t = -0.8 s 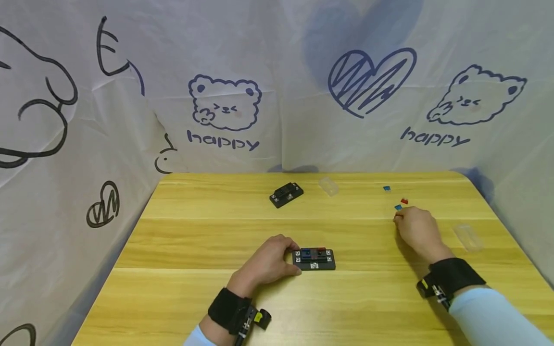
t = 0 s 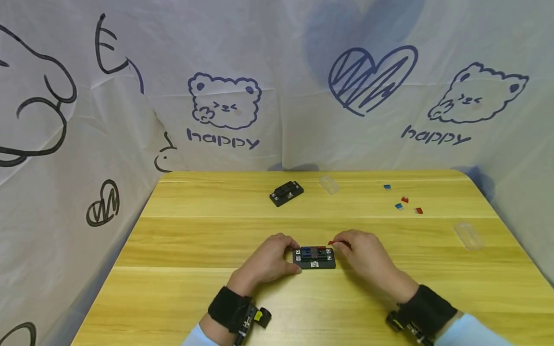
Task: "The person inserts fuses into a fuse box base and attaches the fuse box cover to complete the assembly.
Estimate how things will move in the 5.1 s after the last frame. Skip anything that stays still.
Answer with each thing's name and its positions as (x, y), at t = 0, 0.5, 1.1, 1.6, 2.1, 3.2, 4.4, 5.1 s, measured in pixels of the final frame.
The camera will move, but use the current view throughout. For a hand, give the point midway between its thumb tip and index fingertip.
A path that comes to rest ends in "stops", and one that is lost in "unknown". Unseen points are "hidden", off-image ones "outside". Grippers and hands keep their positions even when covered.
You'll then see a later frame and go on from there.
red blade fuse: (331, 243) (321, 250) (320, 250) (320, 251) hidden (321, 252) stops
right hand: (329, 240) (320, 247) stops

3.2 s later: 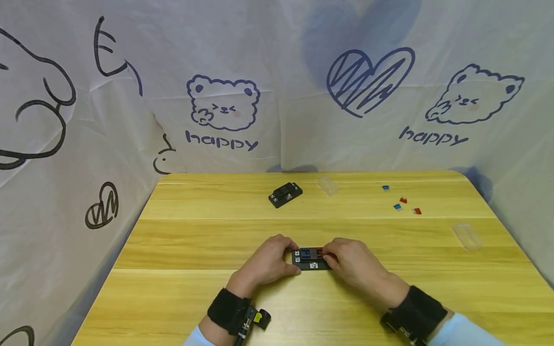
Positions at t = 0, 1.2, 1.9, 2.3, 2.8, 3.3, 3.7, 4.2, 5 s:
clear plastic fuse box cover: (327, 185) (327, 185) (328, 186) (328, 186) (333, 194) (326, 215) (317, 241) (314, 248) (313, 253)
right hand: (319, 251) (339, 202) (328, 188) (330, 190) (335, 195) (329, 214) (320, 236) (317, 244) (316, 246)

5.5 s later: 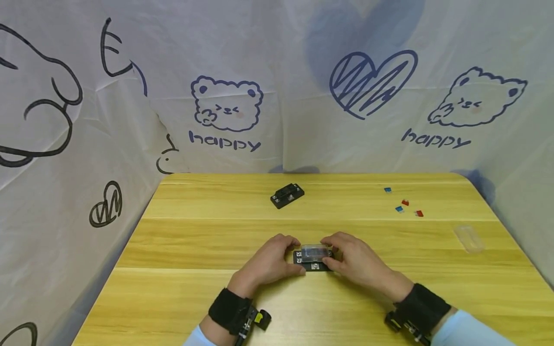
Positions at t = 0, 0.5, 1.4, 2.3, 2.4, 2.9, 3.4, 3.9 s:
black fuse box base: (315, 260) (315, 261) (314, 261) (314, 261) (312, 260) (277, 243) (238, 230) (235, 232)
clear plastic fuse box cover: (315, 253) (315, 253) (314, 255) (314, 255) (312, 254) (276, 236) (236, 224) (233, 226)
left hand: (300, 253) (303, 249) (302, 250) (299, 256) (297, 255) (265, 239) (228, 227) (225, 226)
right hand: (318, 247) (318, 248) (317, 249) (325, 249) (326, 249) stops

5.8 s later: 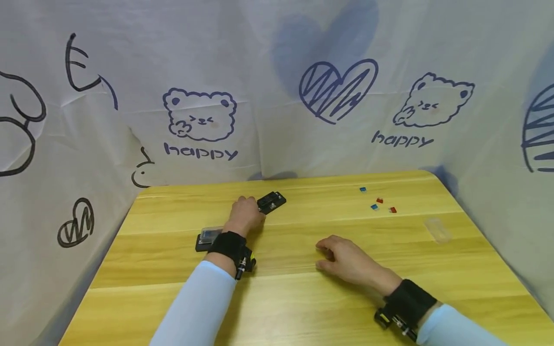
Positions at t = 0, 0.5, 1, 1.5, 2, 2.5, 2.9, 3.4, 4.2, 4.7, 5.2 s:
black fuse box base: (270, 203) (277, 220) (295, 248) (301, 252) stops
blue blade fuse: (374, 207) (374, 207) (374, 207) (374, 207) (374, 207) (373, 207) (367, 215) (357, 216) (338, 218) (313, 230) (298, 235)
left hand: (259, 209) (265, 222) (279, 244) (285, 251) stops
right hand: (313, 251) (314, 251) (316, 249) (327, 241) (347, 216) (364, 209) (361, 216) (360, 217) (333, 217) (310, 227) (298, 234)

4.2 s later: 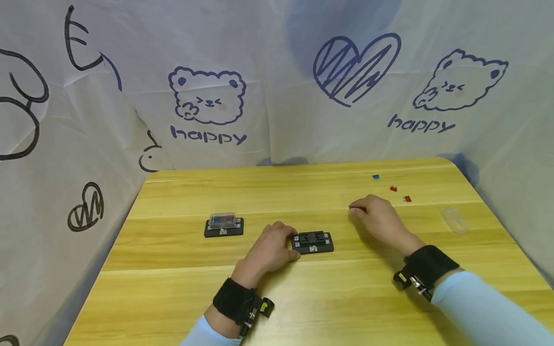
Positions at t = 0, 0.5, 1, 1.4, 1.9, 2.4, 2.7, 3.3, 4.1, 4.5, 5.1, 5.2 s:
blue blade fuse: (351, 208) (325, 220) (310, 225) (307, 230) (305, 232) (303, 235) stops
right hand: (345, 206) (321, 217) (309, 223) (306, 226) (304, 227) (303, 231) stops

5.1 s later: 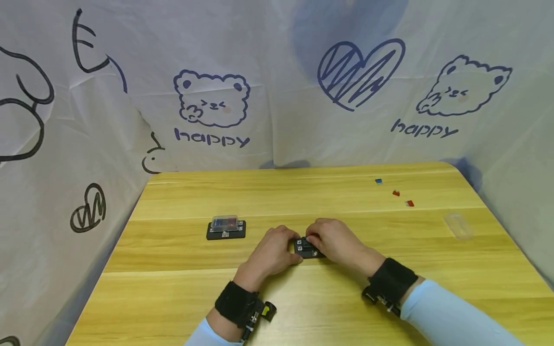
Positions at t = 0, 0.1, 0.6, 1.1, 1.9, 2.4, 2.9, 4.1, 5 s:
blue blade fuse: (378, 181) (378, 181) (378, 181) (378, 181) (377, 182) (377, 182) hidden (333, 212) (308, 244)
right hand: (304, 235) (304, 235) (309, 227) (346, 199) (367, 183) (371, 188) (368, 196) (329, 212) (305, 240)

